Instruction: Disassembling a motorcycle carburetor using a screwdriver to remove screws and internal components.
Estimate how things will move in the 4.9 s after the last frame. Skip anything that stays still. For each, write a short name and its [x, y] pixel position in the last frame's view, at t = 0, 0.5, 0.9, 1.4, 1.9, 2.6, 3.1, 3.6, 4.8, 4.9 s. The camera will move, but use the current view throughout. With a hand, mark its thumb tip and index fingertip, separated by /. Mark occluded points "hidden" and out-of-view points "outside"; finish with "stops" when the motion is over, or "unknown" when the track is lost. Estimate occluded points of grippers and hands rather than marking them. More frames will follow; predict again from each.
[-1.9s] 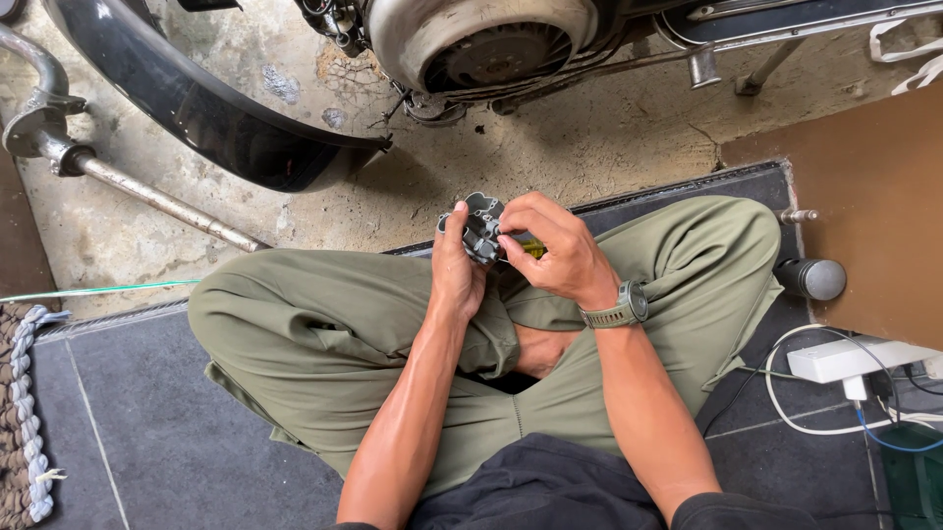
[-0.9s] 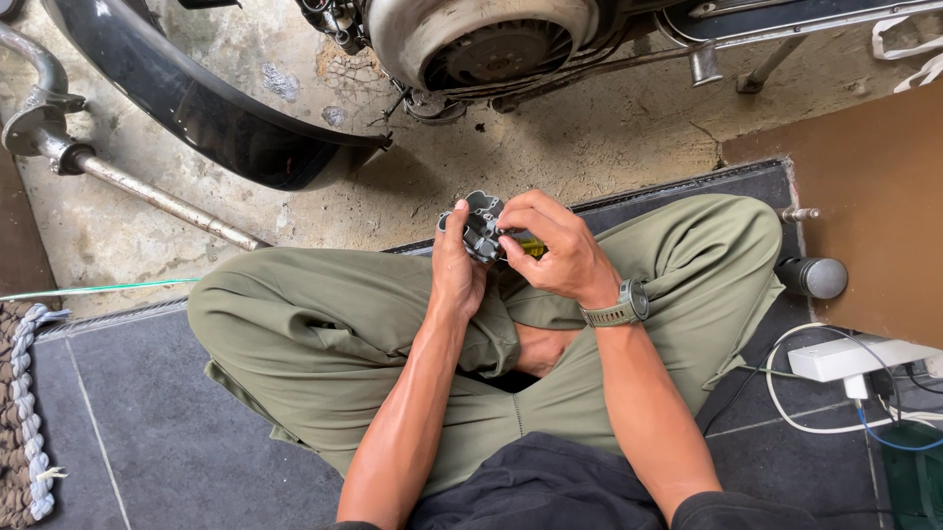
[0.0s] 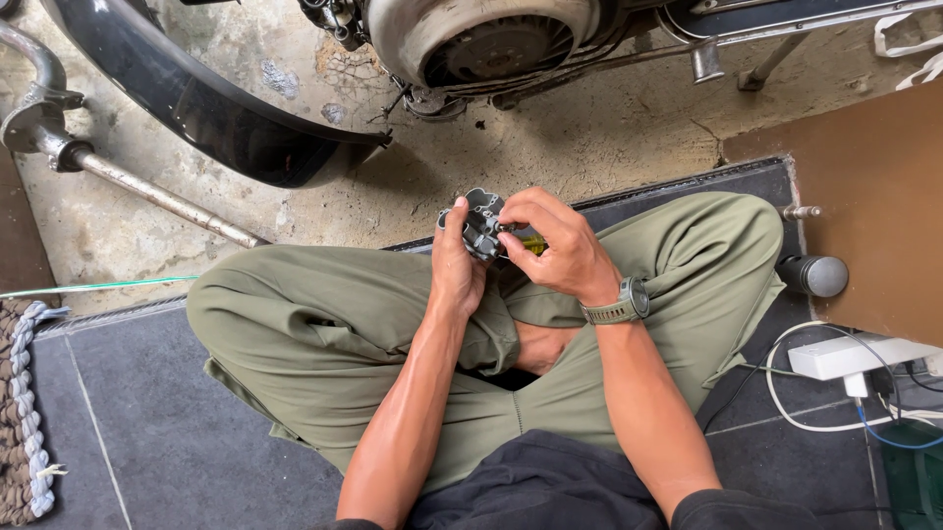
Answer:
small screw with spring: hidden hidden hidden [498, 230] [499, 228] [508, 231] [510, 233] [522, 236] [529, 242] [532, 243]
left hand: [462, 198]/[467, 209] [462, 198]/[467, 209] [462, 198]/[467, 209] [462, 195]/[466, 209] [460, 192]/[464, 207] [464, 199]/[467, 214] [465, 196]/[461, 205] [468, 197]/[461, 200] [460, 207]/[449, 199] [463, 207]/[451, 199]
right hand: [502, 230]/[499, 223] [500, 230]/[500, 224] [503, 230]/[500, 224] [504, 230]/[501, 227] [505, 231]/[503, 228] [513, 234]/[512, 232] [510, 234]/[515, 235] [521, 239]/[531, 237] [533, 246]/[545, 245] [535, 247]/[547, 245]

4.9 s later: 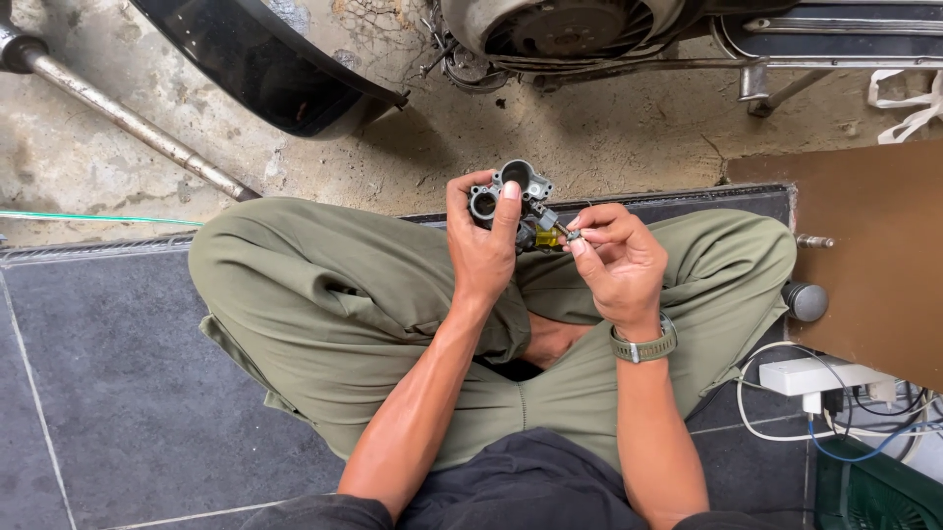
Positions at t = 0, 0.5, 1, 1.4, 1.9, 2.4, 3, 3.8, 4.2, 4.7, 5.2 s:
grey metal carburetor body: [513, 202] [512, 202] [490, 193] [518, 208] [553, 230] [558, 244] [548, 234] [484, 202] [481, 198] [510, 222] [540, 253]
yellow and black screwdriver: [545, 237] [545, 237] [545, 237] [545, 237] [545, 237] [545, 237] [545, 237] [495, 240] [618, 197] [833, 396] [738, 346]
small screw with spring: [570, 234] [570, 236] [608, 229] [615, 239] [727, 339] [775, 341] [801, 345] hidden hidden hidden [752, 332]
left hand: [511, 187]/[492, 176] [506, 188]/[487, 175] [478, 179]/[468, 172] [512, 190]/[506, 183] [545, 213]/[541, 204] [548, 220]/[549, 214] [539, 206]/[545, 203] [450, 177]/[484, 177] [446, 172]/[475, 178] [486, 191]/[506, 197] [528, 221]/[549, 232]
right hand: [576, 239]/[587, 239] [575, 241]/[588, 241] [619, 238]/[630, 235] [629, 252]/[642, 243] [731, 358]/[745, 339] [767, 345]/[779, 349] [844, 365]/[835, 353] [513, 250]/[508, 235] [597, 201]/[627, 176] [912, 414]/[925, 395] [735, 348]/[753, 341]

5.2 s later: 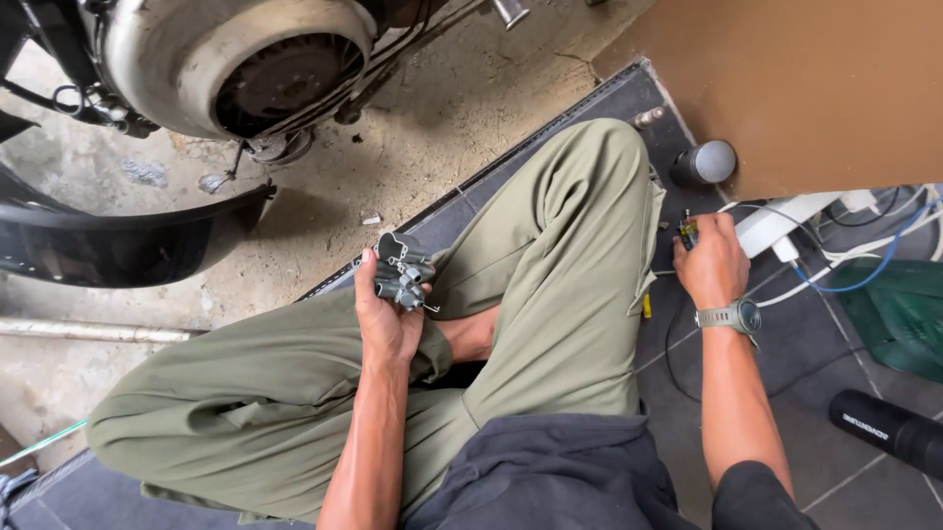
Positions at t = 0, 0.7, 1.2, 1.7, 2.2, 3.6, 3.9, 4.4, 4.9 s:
grey metal carburetor body: [402, 271] [315, 260] [314, 273] [362, 276] [395, 328] [403, 268] [386, 254] [395, 234] [415, 238]
yellow and black screwdriver: [688, 234] [518, 242] [508, 316] [524, 385] [538, 446] [520, 365] [476, 237] [475, 218] [641, 280]
small screw with spring: [687, 216] [484, 215] [462, 301] [495, 360] [512, 423] hidden hidden hidden [474, 232]
left hand: [369, 252]/[404, 247] [263, 254]/[304, 251] [261, 267]/[304, 256] [317, 265]/[352, 251] [346, 320]/[392, 298] [350, 231]/[392, 248] [339, 230]/[385, 227] [352, 214]/[391, 210] [376, 218]/[416, 212]
right hand: [678, 240]/[692, 224] [483, 238]/[484, 232] [466, 321]/[465, 315] [492, 389]/[499, 379] [524, 452]/[530, 452] [521, 362]/[518, 362] [491, 254]/[489, 241] [475, 242]/[480, 219] [669, 255]/[671, 232]

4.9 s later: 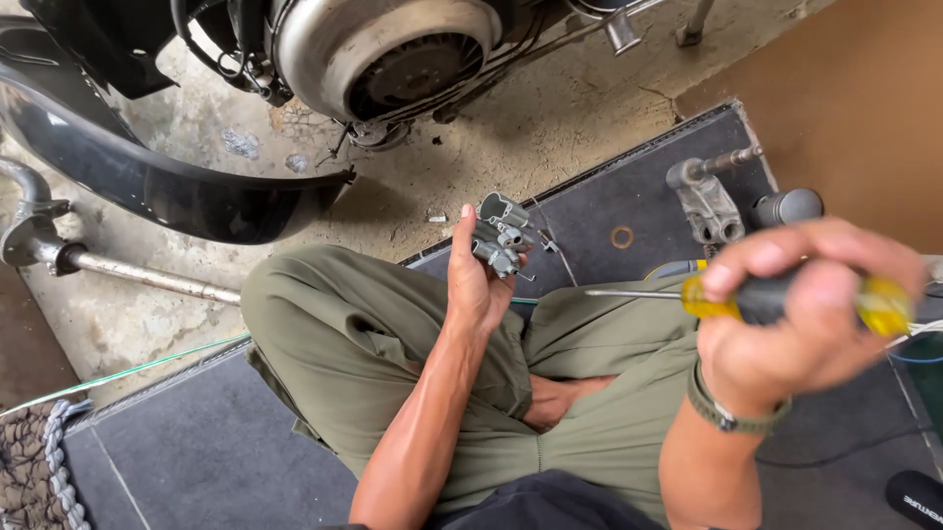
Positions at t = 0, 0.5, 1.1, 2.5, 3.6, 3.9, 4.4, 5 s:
grey metal carburetor body: [501, 236] [510, 244] [507, 245] [480, 239] [492, 196] [501, 122] [488, 141] [487, 149]
yellow and black screwdriver: [759, 299] [705, 359] [618, 366] [556, 331] [555, 285] [628, 223] [575, 163] [571, 124]
left hand: [470, 211]/[504, 212] [475, 214]/[518, 219] [474, 218]/[518, 223] [448, 223]/[483, 223] [451, 176]/[495, 175] [462, 96]/[502, 95] [452, 122]/[488, 121] [452, 135]/[481, 133]
right hand: [828, 268]/[819, 250] [809, 399]/[768, 356] [672, 431]/[659, 387] [619, 384]/[596, 363] [649, 374]/[621, 349] [692, 316]/[747, 246] [585, 222]/[667, 170] [596, 153]/[650, 116]

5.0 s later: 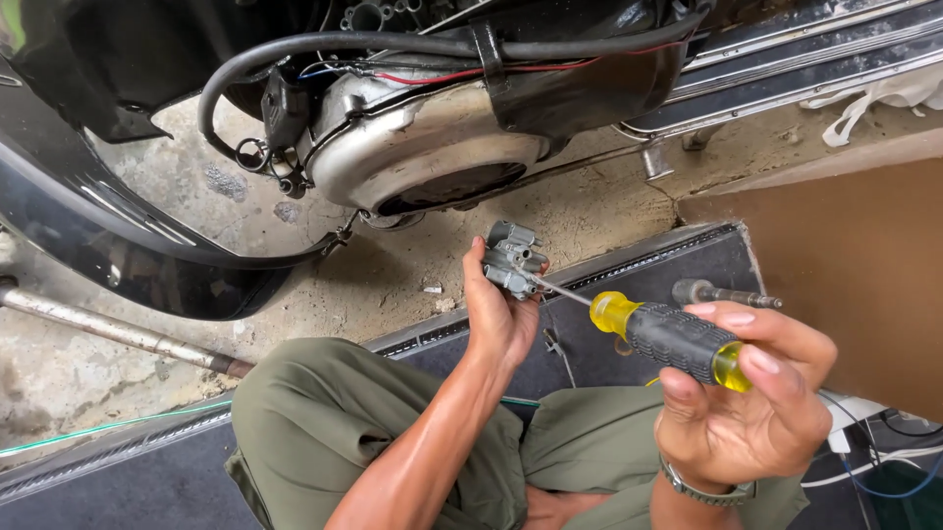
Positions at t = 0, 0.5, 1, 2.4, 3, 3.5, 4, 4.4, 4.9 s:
grey metal carburetor body: [513, 259] [516, 260] [516, 261] [522, 261] [523, 261] [524, 261] [530, 263] [529, 268] [548, 296]
yellow and black screwdriver: [656, 331] [650, 336] [649, 336] [663, 329] [664, 324] [665, 323] [656, 315] [630, 303] [685, 371]
left hand: [479, 242]/[507, 239] [484, 240]/[513, 241] [485, 239]/[512, 243] [491, 238]/[523, 242] [493, 238]/[525, 242] [493, 238]/[523, 241] [499, 239]/[531, 245] [495, 247]/[534, 250] [512, 266]/[549, 282]
right hand: [682, 371]/[758, 361] [692, 386]/[747, 370] [665, 387]/[731, 370] [674, 379]/[772, 355] [697, 374]/[793, 354] [666, 379]/[780, 353] [636, 340]/[708, 286] [582, 323]/[635, 271] [597, 354]/[617, 338]

